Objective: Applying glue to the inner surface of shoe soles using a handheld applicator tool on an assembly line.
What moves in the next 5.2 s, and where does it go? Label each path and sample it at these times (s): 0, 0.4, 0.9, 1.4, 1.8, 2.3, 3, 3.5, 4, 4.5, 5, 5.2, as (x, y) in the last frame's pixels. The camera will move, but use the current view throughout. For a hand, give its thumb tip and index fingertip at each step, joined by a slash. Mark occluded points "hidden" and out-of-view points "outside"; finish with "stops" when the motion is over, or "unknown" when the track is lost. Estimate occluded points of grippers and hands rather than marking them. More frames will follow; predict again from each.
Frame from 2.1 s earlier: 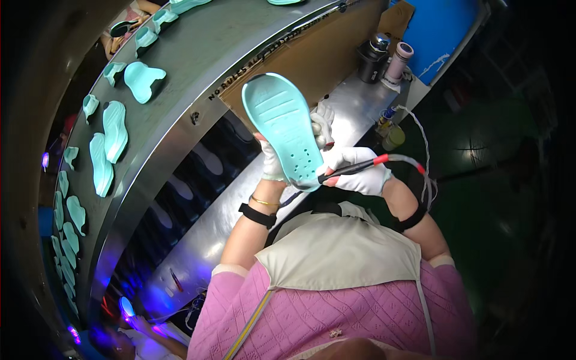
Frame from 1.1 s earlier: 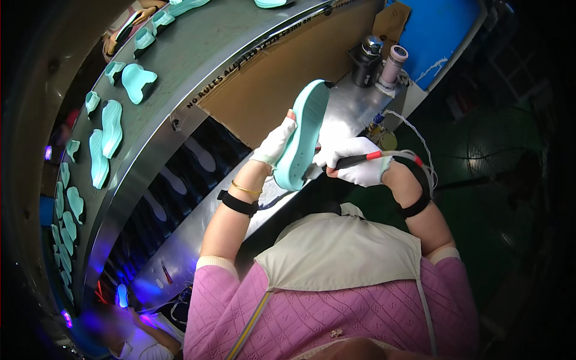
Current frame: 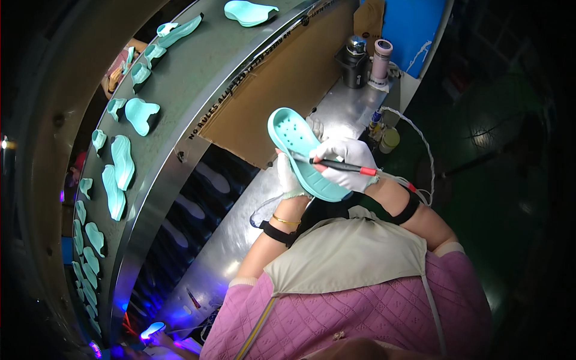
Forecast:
mint green shoe sole: (304, 155) (291, 148) (291, 138) (295, 122) (317, 119) (329, 134) (301, 121) (295, 120) (267, 97) (210, 38) stops
mint green shoe sole: (140, 115) (140, 115) (140, 115) (140, 115) (140, 115) (140, 115) (140, 115) (140, 115) (140, 115) (140, 115) (147, 135) (225, 181)
black and red glue applicator brush: (337, 165) (344, 164) (341, 169) (346, 164) (356, 156) (350, 143) (351, 134) (332, 127) (335, 122) (370, 103) (344, 109) (356, 100)
left hand: (278, 145)/(301, 132) (259, 141)/(288, 126) (257, 148)/(300, 132) (261, 136)/(302, 123) (280, 118)/(314, 116) (310, 125)/(319, 125) (273, 130)/(302, 117) (265, 134)/(296, 120) (237, 108)/(273, 96) (207, 73)/(185, 59) (131, 169)/(144, 166) (134, 183)/(159, 181)
right hand: (320, 164)/(319, 157) (322, 171)/(322, 164) (318, 170)/(320, 165) (323, 171)/(323, 166) (338, 172)/(334, 156) (345, 162)/(339, 154) (327, 143)/(326, 141) (309, 127)/(308, 124) (324, 123)/(321, 118) (356, 109)/(355, 99) (334, 114)/(331, 104) (352, 99)/(349, 91)

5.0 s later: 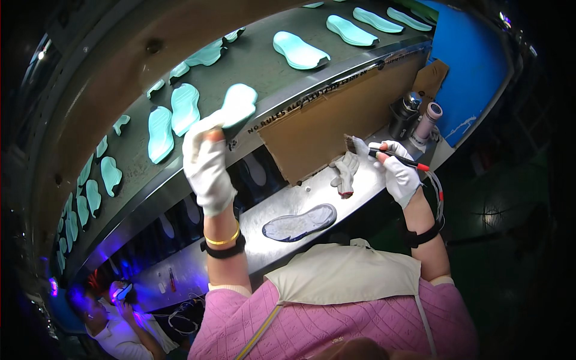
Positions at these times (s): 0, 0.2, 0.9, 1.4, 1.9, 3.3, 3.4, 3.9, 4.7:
mint green shoe sole: (234, 108) (284, 176) (330, 203) (320, 216) (325, 200) (331, 182) (331, 185) (312, 153) (332, 200)
black and red glue applicator brush: (392, 156) (403, 152) (354, 184) (356, 207) (366, 216) (358, 220) (361, 219) (398, 197) (367, 205)
left hand: (209, 129)/(220, 132) (201, 142)/(225, 152) (298, 167)/(331, 169) (293, 177)/(325, 177) (305, 197)/(337, 190) (320, 159)/(344, 166) (323, 164)/(345, 168) (266, 145)/(308, 134) (305, 177)/(343, 183)
right hand: (383, 157)/(383, 148) (401, 150)/(401, 143) (339, 185)/(341, 173) (341, 210)/(342, 205) (350, 217)/(353, 213) (345, 226)/(346, 222) (347, 228)/(348, 224) (379, 203)/(382, 196) (350, 203)/(352, 198)

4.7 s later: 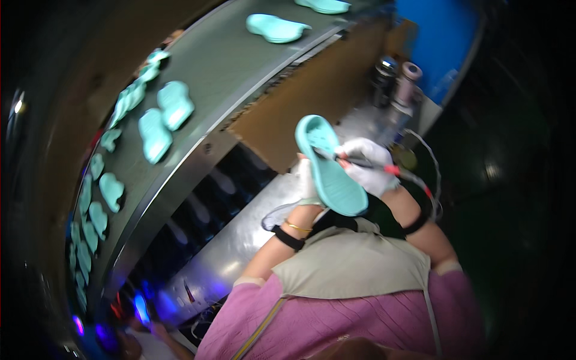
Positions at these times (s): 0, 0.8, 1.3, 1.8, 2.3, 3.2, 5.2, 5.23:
mint green shoe sole: (328, 166) (315, 154) (322, 136) (323, 135) (328, 136) (338, 151) (323, 129) (321, 126)
black and red glue applicator brush: (362, 162) (367, 179) (370, 177) (362, 194) (360, 191) (376, 157) (377, 143) (372, 148)
left hand: (299, 150)/(335, 150) (285, 145)/(324, 135) (290, 146)/(331, 129) (286, 136)/(330, 128) (286, 126)/(330, 124) (308, 136)/(336, 143) (290, 138)/(323, 127) (289, 136)/(325, 125)
right hand: (345, 164)/(346, 158) (347, 184)/(348, 177) (346, 185)/(349, 177) (341, 205)/(343, 198) (341, 202)/(342, 193) (361, 171)/(358, 161) (366, 146)/(364, 144) (364, 149)/(362, 147)

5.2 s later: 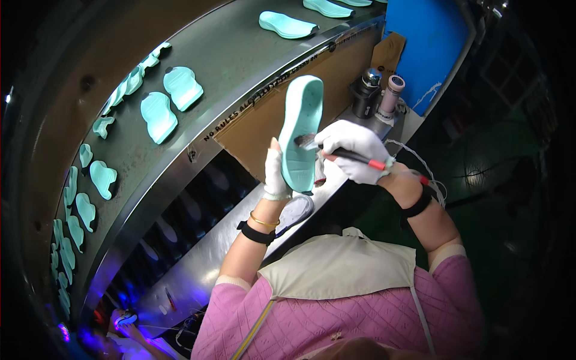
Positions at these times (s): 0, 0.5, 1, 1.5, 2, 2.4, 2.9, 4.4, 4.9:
mint green shoe sole: (301, 134) (237, 56) stops
mint green shoe sole: (183, 87) (183, 87) (191, 84) (191, 88) (189, 110) (220, 131) (286, 181) (291, 197) (299, 193)
black and red glue applicator brush: (347, 154) (382, 145) (356, 155) (355, 165) (358, 166) (364, 159) (375, 160) (352, 169) (359, 167)
left hand: (271, 142)/(305, 132) (229, 68)/(258, 65) (194, 123)/(184, 112) (196, 91)/(167, 82) (210, 123)/(179, 101) (225, 141)/(225, 129) (264, 179)/(305, 153) (251, 176)/(303, 165) (264, 170)/(309, 161)
right hand: (340, 155)/(337, 154) (365, 147)/(368, 142) (342, 157)/(341, 151) (342, 167)/(340, 161) (344, 166)/(343, 160) (352, 160)/(350, 154) (378, 164)/(374, 152) (345, 168)/(344, 160) (349, 166)/(346, 157)

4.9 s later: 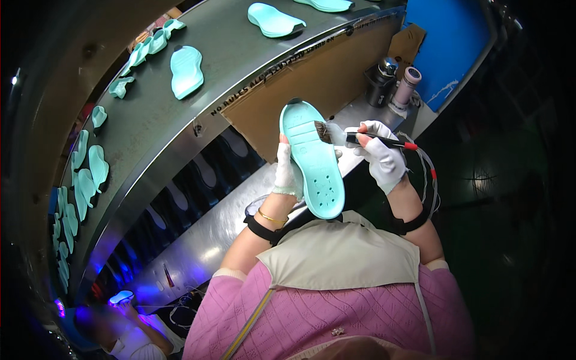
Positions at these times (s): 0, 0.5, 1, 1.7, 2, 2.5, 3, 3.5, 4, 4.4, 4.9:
mint green shoe sole: (312, 159) (307, 167) (298, 167) (239, 51) (239, 51) (239, 51) (239, 51) (239, 51) (205, 67) (206, 60) (200, 51)
mint green shoe sole: (186, 72) (186, 72) (186, 72) (176, 62) (185, 71) (140, 138) (142, 142) (149, 108) stops
black and red glue applicator brush: (373, 139) (359, 174) (369, 148) (379, 145) (371, 143) (359, 144) (355, 146) (368, 150) (385, 154) stops
left hand: (280, 133)/(324, 131) (272, 140)/(320, 138) (270, 139)/(316, 141) (214, 57)/(198, 53) (198, 102)/(188, 96) (199, 162)/(188, 151) (183, 166)/(137, 162) (217, 86)/(181, 52) (213, 83)/(200, 75) (204, 82)/(171, 57) (221, 74)/(200, 47)
right hand: (363, 137)/(360, 129) (348, 174)/(348, 170) (372, 143)/(367, 138) (386, 142)/(383, 135) (376, 140)/(372, 135) (363, 140)/(360, 136) (360, 142)/(356, 137) (368, 147)/(364, 143) (385, 150)/(382, 145) (380, 152)/(378, 146) (385, 153)/(383, 147)

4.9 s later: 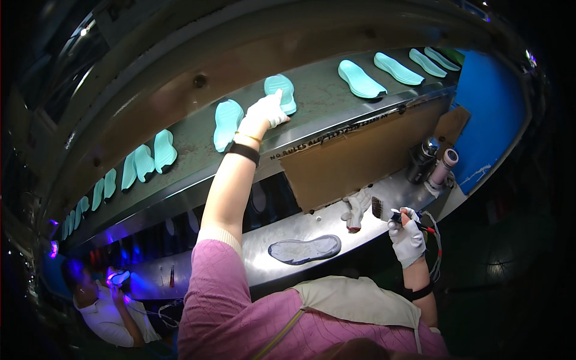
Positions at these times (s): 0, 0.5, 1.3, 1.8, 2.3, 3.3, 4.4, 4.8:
mint green shoe sole: (165, 150) (165, 150) (185, 162) (173, 156) (279, 252) (330, 225) (338, 193) (352, 197)
black and red glue applicator brush: (403, 218) (403, 217) (361, 216) (368, 224) (376, 219) (350, 229) (375, 246) (371, 246)
left hand: (291, 120)/(280, 91) (211, 133)/(195, 110) (188, 189)/(181, 173) (161, 181)/(159, 173) (242, 176)/(258, 191) (307, 188)/(337, 186) (304, 189)/(360, 192) (329, 181)/(366, 200)
right hand: (404, 216)/(403, 211) (407, 215)/(405, 209) (361, 212)/(359, 207) (366, 221)/(364, 217) (370, 218)/(371, 211) (340, 224)/(341, 218) (358, 246)/(362, 240) (357, 254)/(359, 246)

